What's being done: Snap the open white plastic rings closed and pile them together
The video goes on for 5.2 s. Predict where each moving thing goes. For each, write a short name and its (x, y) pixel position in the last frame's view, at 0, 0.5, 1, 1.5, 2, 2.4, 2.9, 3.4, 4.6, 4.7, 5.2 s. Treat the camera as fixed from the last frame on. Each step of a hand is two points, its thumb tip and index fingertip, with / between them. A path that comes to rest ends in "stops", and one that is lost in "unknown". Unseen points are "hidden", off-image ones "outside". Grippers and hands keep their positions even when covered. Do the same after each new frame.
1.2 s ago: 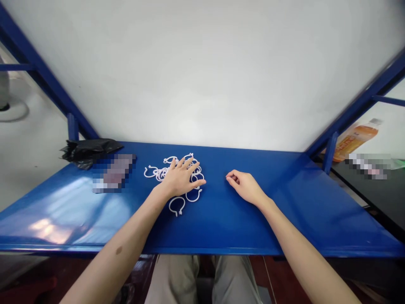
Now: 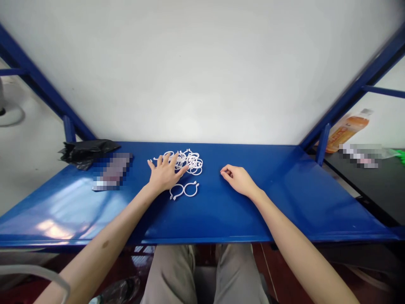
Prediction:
white plastic snap ring: (190, 189) (190, 189) (197, 179) (193, 175) (197, 176) (206, 172) (210, 171) (209, 179) (252, 167) stops
left hand: (187, 166)/(178, 154) (192, 184)/(190, 173) (194, 173)/(193, 175) (189, 178)/(183, 177) (194, 172)/(188, 178) (201, 171)/(197, 179) (206, 169)/(208, 170) (206, 174)/(209, 179) (199, 169)/(203, 167) (201, 171)/(206, 168) (204, 171)/(205, 173)
right hand: (222, 172)/(221, 174) (222, 173)/(221, 175) (222, 173)/(221, 175) (223, 172)/(221, 174) (219, 174)/(218, 175) (209, 174)/(210, 177) (215, 169)/(214, 170) (211, 176)/(210, 180) (210, 176)/(209, 167) (210, 176)/(209, 168) (211, 176)/(209, 176)

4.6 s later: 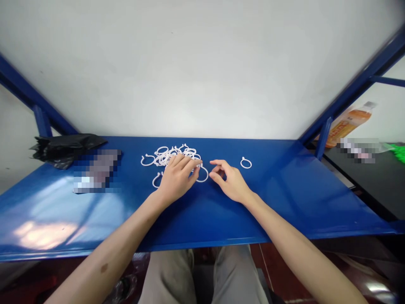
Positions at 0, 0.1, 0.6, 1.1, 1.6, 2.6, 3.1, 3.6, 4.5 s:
white plastic snap ring: (202, 174) (205, 174) (206, 174) (230, 158) (246, 162) stops
white plastic snap ring: hidden hidden hidden hidden hidden hidden (207, 168) (218, 163) (211, 173)
left hand: (197, 166)/(201, 164) (199, 168)/(204, 165) (203, 169)/(204, 171) (197, 164)/(199, 162) (192, 169)/(192, 167) (193, 162)/(194, 166) (202, 170)/(204, 173) (198, 168)/(198, 171) (204, 169)/(204, 170)
right hand: (209, 174)/(208, 164) (209, 174)/(208, 166) (210, 174)/(208, 174) (233, 156)/(230, 154) (253, 156)/(251, 153) (227, 163)/(224, 161) (214, 169)/(211, 167) (224, 161)/(220, 159) (214, 169)/(212, 169)

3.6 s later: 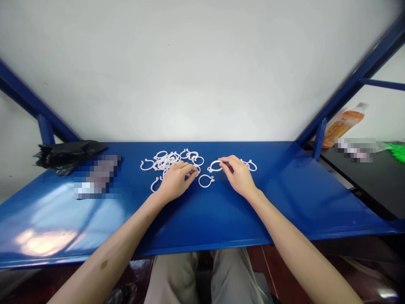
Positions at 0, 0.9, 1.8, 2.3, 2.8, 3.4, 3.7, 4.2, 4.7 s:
white plastic snap ring: (215, 166) (209, 175) (204, 179) (246, 159) (238, 158) stops
white plastic snap ring: (205, 181) (205, 181) (205, 181) (205, 181) (207, 175) (206, 171) (206, 174) (248, 154) (249, 161)
left hand: (196, 171)/(197, 174) (202, 172)/(202, 174) (199, 175)/(201, 181) (208, 186)/(207, 181) (204, 181)/(204, 184) (200, 172)/(205, 169) (201, 176)/(205, 172) (199, 175)/(196, 171) (197, 174)/(201, 175)
right hand: (222, 164)/(218, 162) (211, 172)/(210, 172) (207, 180)/(206, 183) (249, 156)/(245, 154) (248, 155)/(245, 156) (210, 175)/(209, 175) (209, 177)/(207, 181) (251, 153)/(247, 151) (254, 157)/(252, 154)

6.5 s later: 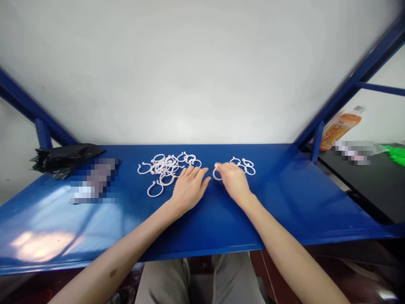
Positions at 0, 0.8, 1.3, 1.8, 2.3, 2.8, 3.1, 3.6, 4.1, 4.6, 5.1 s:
white plastic snap ring: (218, 172) (243, 159) hidden hidden hidden hidden hidden hidden hidden hidden hidden
white plastic snap ring: hidden (193, 178) (199, 173) (205, 168) (217, 165) (211, 168) (212, 169) (211, 177) (242, 159) (245, 159) hidden
left hand: (210, 178)/(209, 173) (239, 166)/(236, 153) (208, 166)/(206, 162) (205, 166)/(208, 169) (209, 168)/(211, 165) (206, 161)/(209, 157) (208, 163)/(211, 166) (209, 166)/(210, 170) (203, 173)/(204, 168) (204, 173)/(205, 173) (206, 165)/(208, 166)
right hand: (221, 169)/(215, 167) (244, 157)/(242, 158) (244, 151)/(240, 152) (212, 172)/(208, 166) (218, 163)/(217, 157) (214, 168)/(213, 163) (215, 166)/(215, 167) (212, 172)/(210, 175) (244, 157)/(242, 156) (247, 156)/(246, 158) (218, 167)/(215, 159)

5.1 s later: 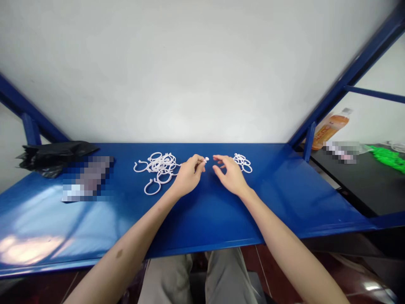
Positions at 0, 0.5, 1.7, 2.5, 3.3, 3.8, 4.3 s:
white plastic snap ring: (202, 163) (207, 168) (214, 165) (238, 155) hidden hidden hidden
white plastic snap ring: hidden hidden hidden (201, 170) (203, 162) (209, 161) (208, 161)
left hand: (204, 162)/(205, 164) (206, 164)/(207, 165) (202, 165)/(207, 164) (199, 165)/(202, 165) (201, 159)/(201, 162) (204, 163)/(205, 158) (193, 155)/(194, 154)
right hand: (216, 165)/(213, 157) (211, 167)/(207, 166) (218, 161)/(213, 161) (239, 152)/(236, 152) (210, 165)/(209, 163) (214, 162)/(215, 159) (214, 164)/(214, 163)

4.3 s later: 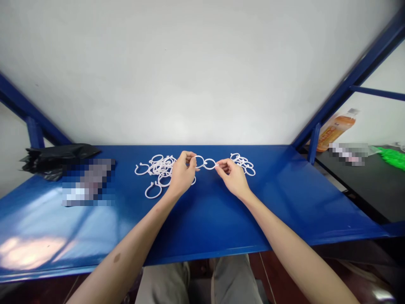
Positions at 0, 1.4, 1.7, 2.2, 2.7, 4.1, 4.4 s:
white plastic snap ring: (209, 164) (210, 167) (225, 159) (234, 159) (226, 161) (226, 161) hidden
white plastic snap ring: (191, 180) hidden hidden (198, 180) (203, 181) (210, 174) (218, 170)
white plastic snap ring: (198, 161) (166, 194) (166, 194) (166, 194) (166, 194) (166, 194) hidden
left hand: (194, 157)/(196, 157) (206, 172)/(210, 158) (185, 174)/(193, 173) (193, 172)/(201, 172) (192, 177)/(201, 180) (212, 173)/(209, 175) (203, 167)/(206, 164)
right hand: (216, 166)/(216, 166) (218, 168)/(214, 167) (232, 161)/(230, 159) (238, 159)/(237, 158) (236, 159)/(234, 159) (214, 174)/(211, 179) (220, 166)/(216, 167)

